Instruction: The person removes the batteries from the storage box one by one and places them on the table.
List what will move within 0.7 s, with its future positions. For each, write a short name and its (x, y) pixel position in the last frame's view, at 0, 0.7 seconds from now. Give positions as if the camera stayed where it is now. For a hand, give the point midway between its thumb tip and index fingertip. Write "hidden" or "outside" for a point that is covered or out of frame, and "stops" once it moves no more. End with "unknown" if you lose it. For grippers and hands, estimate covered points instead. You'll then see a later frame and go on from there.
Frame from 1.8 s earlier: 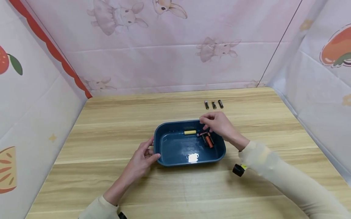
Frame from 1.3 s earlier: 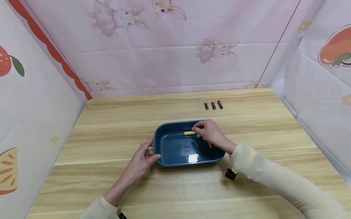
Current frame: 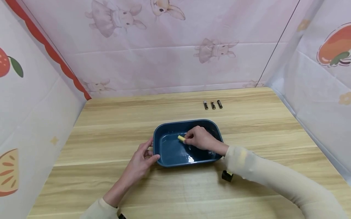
yellow battery: (183, 139) (191, 106)
right hand: (181, 141) (190, 109)

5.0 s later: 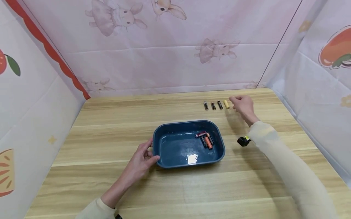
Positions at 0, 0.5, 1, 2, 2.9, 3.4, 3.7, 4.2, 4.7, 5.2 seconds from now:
black battery: (203, 142) (203, 142) (203, 142) (194, 145) (190, 125) (209, 93) (227, 77) (244, 70) (248, 81) (241, 96)
right hand: (227, 98) (220, 105) (199, 136) (193, 148) (189, 129) (208, 98) (223, 82) (238, 74) (243, 84) (237, 97)

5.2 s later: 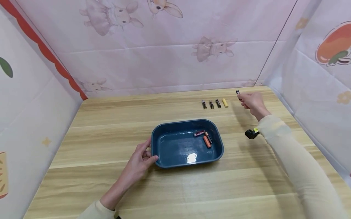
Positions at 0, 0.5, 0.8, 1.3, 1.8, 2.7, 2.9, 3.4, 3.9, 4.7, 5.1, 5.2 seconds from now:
black battery: (239, 95) (235, 100) (232, 101) stops
orange battery: (207, 142) (207, 142) (207, 142) (207, 142) (207, 142) (207, 142) (207, 142) (207, 142) (207, 142) (200, 142) (197, 142) (194, 142)
right hand: (235, 96) (231, 102) (229, 103) (228, 104) (228, 105) (234, 95) (232, 92) (218, 106) (202, 136) (200, 144) (197, 146) (193, 145)

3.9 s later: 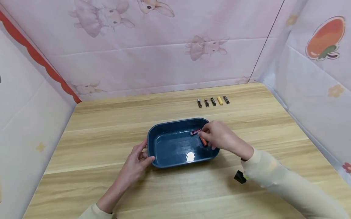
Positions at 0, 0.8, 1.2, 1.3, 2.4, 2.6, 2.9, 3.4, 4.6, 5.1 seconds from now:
orange battery: (203, 141) (196, 141) (193, 141) (190, 141) (196, 100) (207, 86) (221, 70) (239, 59) (239, 90) (234, 96)
right hand: (197, 135) (196, 143) (193, 145) (189, 144) (195, 105) (204, 91) (218, 75) (233, 64) (237, 91) (231, 98)

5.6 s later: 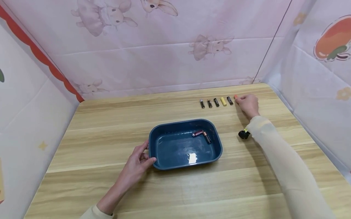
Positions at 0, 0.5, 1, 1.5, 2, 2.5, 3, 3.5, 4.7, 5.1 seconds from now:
pink and dark red battery: (198, 133) (198, 133) (198, 133) (198, 133) (198, 133) (198, 133) (198, 133) (198, 133) (195, 137) (191, 137)
right hand: (234, 101) (233, 101) (234, 100) (234, 99) (240, 92) (237, 85) (217, 100) (200, 124) (196, 137) (189, 139)

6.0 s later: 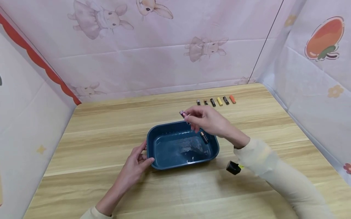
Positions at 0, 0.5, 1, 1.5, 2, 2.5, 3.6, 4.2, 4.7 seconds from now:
pink and dark red battery: (185, 116) (207, 80) (230, 64) (243, 62) (249, 74) (246, 87) (239, 98) stops
right hand: (182, 119) (203, 83) (225, 66) (238, 63) (244, 74) (241, 87) (236, 99) stops

